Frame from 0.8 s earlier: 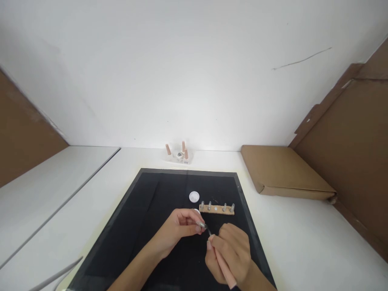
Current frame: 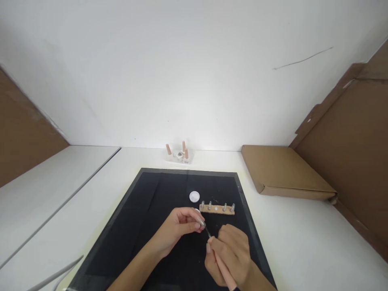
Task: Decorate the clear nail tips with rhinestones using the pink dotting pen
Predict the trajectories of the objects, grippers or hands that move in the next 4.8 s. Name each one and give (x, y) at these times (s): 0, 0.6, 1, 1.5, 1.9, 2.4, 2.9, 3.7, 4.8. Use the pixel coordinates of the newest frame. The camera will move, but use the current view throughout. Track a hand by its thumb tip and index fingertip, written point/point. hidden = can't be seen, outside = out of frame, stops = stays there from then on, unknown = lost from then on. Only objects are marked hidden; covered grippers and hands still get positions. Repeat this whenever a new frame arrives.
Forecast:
pink dotting pen: (221, 263) (221, 261) (221, 262) (220, 262) (220, 262) (221, 263) (220, 262) (219, 262) (213, 253)
left hand: (204, 226)/(203, 225) (204, 226)/(202, 225) (204, 225)/(203, 225) (204, 226)/(203, 225) (203, 225)/(203, 224) (203, 224)/(203, 224) (203, 225)/(202, 225) (202, 218)/(201, 218) (200, 216)/(202, 221)
right hand: (212, 242)/(207, 250) (215, 241)/(210, 252) (214, 242)/(209, 253) (212, 242)/(207, 251) (213, 242)/(206, 251) (213, 241)/(208, 252) (211, 242)/(206, 250) (212, 244)/(206, 250) (206, 237)/(202, 239)

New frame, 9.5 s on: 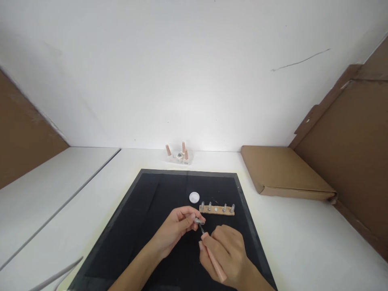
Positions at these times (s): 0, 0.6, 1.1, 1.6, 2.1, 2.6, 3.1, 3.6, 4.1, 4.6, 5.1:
pink dotting pen: (212, 255) (212, 255) (226, 217) (231, 225) (230, 227) (226, 226) (224, 226) (224, 226) (223, 225) (225, 226) (221, 229)
clear nail tip on metal holder: (198, 221) (194, 217) (199, 209) (201, 219) (204, 221) (204, 221) (203, 220) (204, 218) (202, 213) (204, 218) (203, 217)
left hand: (199, 213)/(203, 218) (197, 214)/(197, 215) (196, 212)/(197, 209) (200, 222)/(199, 218) (201, 225)/(200, 220) (200, 222)/(199, 218) (201, 221)/(200, 217) (200, 221)/(201, 215) (198, 215)/(198, 211) (202, 221)/(201, 218) (200, 217)/(199, 215)
right hand: (206, 239)/(201, 242) (205, 239)/(201, 241) (216, 213)/(213, 217) (223, 209)/(220, 231) (223, 211)/(219, 237) (216, 216)/(214, 229) (214, 215)/(213, 227) (213, 216)/(211, 225) (213, 216)/(212, 227) (216, 216)/(214, 224) (213, 220)/(211, 227)

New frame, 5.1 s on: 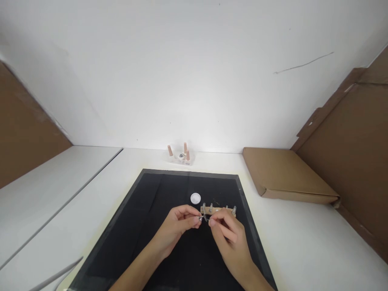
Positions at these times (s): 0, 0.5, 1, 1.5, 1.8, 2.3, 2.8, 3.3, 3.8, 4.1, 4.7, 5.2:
pink dotting pen: (222, 230) (225, 231) (223, 231) (223, 236) (222, 239) (222, 238) (220, 242) (220, 240) (218, 242) (218, 242) (219, 246) (222, 239)
right hand: (214, 221)/(212, 228) (217, 221)/(214, 228) (216, 221)/(212, 227) (214, 225)/(211, 232) (213, 229)/(210, 237) (214, 227)/(209, 231) (211, 231)/(207, 236) (213, 227)/(206, 231) (211, 230)/(205, 233) (210, 232)/(205, 236) (210, 234)/(206, 238) (214, 226)/(209, 232)

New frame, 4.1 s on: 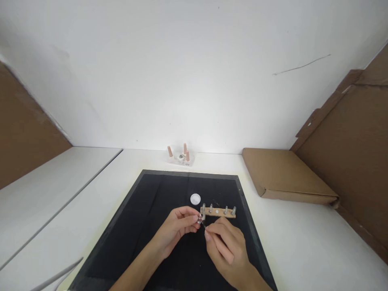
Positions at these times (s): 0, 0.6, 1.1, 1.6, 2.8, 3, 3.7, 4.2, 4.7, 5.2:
right hand: (210, 232)/(205, 237) (210, 235)/(206, 239) (214, 227)/(209, 232) (213, 228)/(208, 233) (211, 229)/(205, 232) (210, 227)/(205, 227) (209, 229)/(204, 234) (212, 231)/(206, 232) (211, 230)/(206, 232) (209, 233)/(204, 234)

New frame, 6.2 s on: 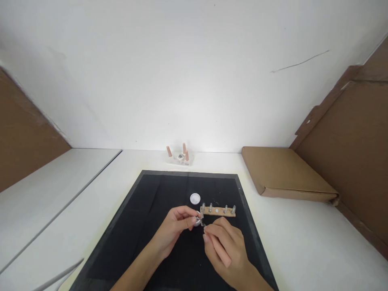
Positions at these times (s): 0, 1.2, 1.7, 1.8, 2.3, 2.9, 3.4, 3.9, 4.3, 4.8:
left hand: (199, 218)/(199, 215) (200, 225)/(198, 221) (200, 225)/(198, 220) (200, 224)/(197, 219) (198, 217)/(194, 214) (200, 224)/(197, 221) (199, 219)/(195, 217) (201, 226)/(198, 223) (201, 223)/(197, 220) (201, 222)/(197, 220)

